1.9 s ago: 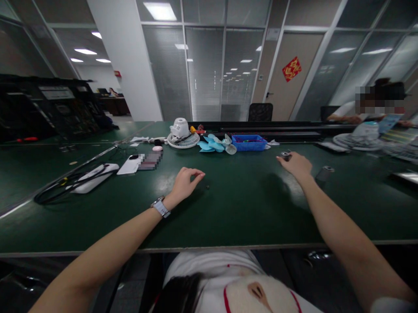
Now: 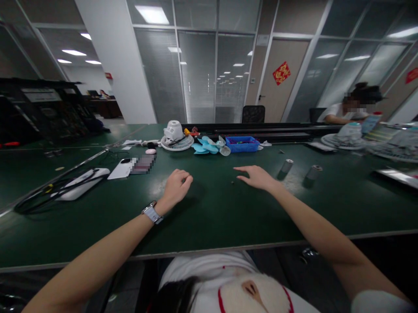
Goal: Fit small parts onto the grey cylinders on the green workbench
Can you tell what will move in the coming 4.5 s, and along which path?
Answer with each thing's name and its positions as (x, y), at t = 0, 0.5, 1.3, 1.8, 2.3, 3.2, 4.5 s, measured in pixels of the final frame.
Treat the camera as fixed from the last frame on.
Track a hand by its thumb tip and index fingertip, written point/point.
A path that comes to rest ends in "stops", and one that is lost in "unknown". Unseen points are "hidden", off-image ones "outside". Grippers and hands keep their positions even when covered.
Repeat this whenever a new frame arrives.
small dark metal part: (233, 183) (243, 165) (288, 157) hidden hidden hidden hidden
right hand: (239, 178)/(234, 169) (251, 167)/(243, 165) (292, 159)/(288, 158) (292, 160)/(287, 160) (291, 161)/(287, 160) (288, 162)/(282, 160) (277, 159)/(290, 151)

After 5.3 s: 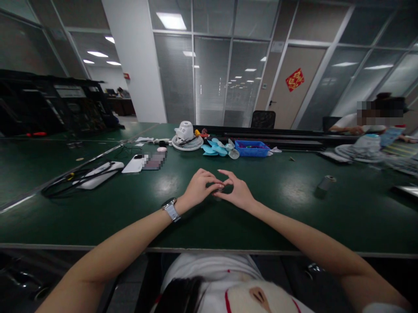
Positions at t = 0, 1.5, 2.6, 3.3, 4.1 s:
grey metal cylinder: (220, 186) (290, 163) (298, 175) stops
left hand: (221, 186)/(222, 184) (204, 173)/(203, 179) (204, 178)/(202, 184) (206, 178)/(202, 186) (208, 179)/(203, 188)
right hand: (215, 195)/(218, 170) (279, 162)/(288, 157) (212, 198)/(204, 193) (309, 161)/(312, 152) (302, 167)/(299, 165)

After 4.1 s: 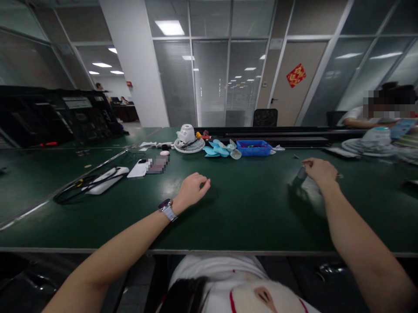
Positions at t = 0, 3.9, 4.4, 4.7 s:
left hand: (210, 181)/(206, 190) (202, 188)/(198, 192) (207, 180)/(199, 184) (216, 175)/(216, 168)

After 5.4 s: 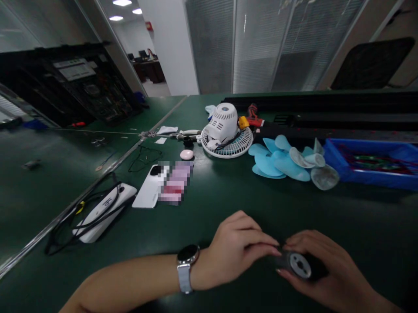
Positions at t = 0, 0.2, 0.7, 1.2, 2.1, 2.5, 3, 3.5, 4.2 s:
grey metal cylinder: (294, 263) (297, 264) outside outside stops
small dark metal part: hidden hidden hidden (271, 254) outside hidden hidden hidden hidden
left hand: (280, 255)/(280, 245) (273, 257)/(273, 248) (272, 259)/(273, 244) (260, 228)/(259, 219) (257, 222)/(250, 213) (257, 224)/(249, 213) (260, 227)/(252, 217) stops
right hand: (285, 265)/(290, 256) (284, 265)/(290, 256) outside outside outside outside outside outside outside

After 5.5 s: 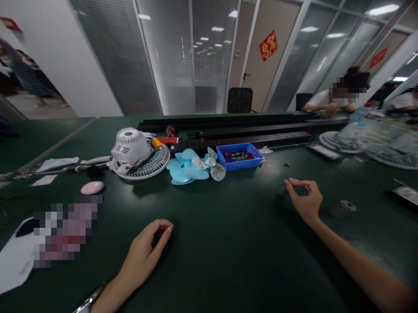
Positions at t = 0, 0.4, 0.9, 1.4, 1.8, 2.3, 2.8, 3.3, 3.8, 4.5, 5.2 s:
grey metal cylinder: (283, 190) (287, 193) (289, 202) outside outside outside (305, 197) (320, 216) stops
left hand: (171, 231)/(172, 229) (168, 232)/(169, 227) (183, 258)/(182, 247) outside/(216, 300) (210, 303)/(211, 295) (191, 286)/(189, 279) (179, 279)/(179, 254) (127, 245)/(137, 242) (134, 245)/(143, 241) (138, 246)/(145, 244) (142, 247)/(148, 249)
right hand: (287, 183)/(296, 184) (277, 187)/(292, 177) (271, 194)/(275, 190) outside/(197, 295) outside/(199, 297) outside/(208, 279) (292, 189)/(297, 188) outside/(176, 300) (210, 274)/(193, 283) (313, 190)/(304, 182) (312, 191)/(306, 186)

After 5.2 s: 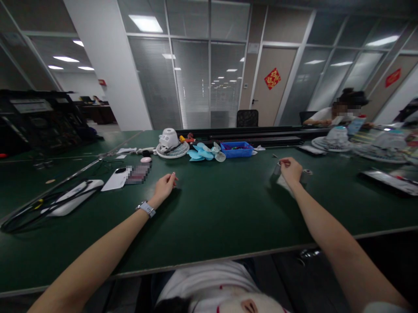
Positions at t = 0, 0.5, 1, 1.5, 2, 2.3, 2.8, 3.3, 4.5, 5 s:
grey metal cylinder: (277, 170) (277, 169) (277, 169) (277, 169) (277, 169) (282, 168) (280, 168) (235, 170) (204, 192) (240, 168)
left hand: (176, 172)/(177, 181) (176, 173)/(177, 181) (176, 174)/(177, 182) (177, 174)/(178, 182) (177, 174)/(178, 182) (173, 171)/(175, 179) (172, 171)/(173, 179) (193, 179)/(193, 181) (200, 181)/(190, 175) (200, 196)/(196, 185)
right hand: (283, 164)/(280, 161) (269, 164)/(272, 160) unknown

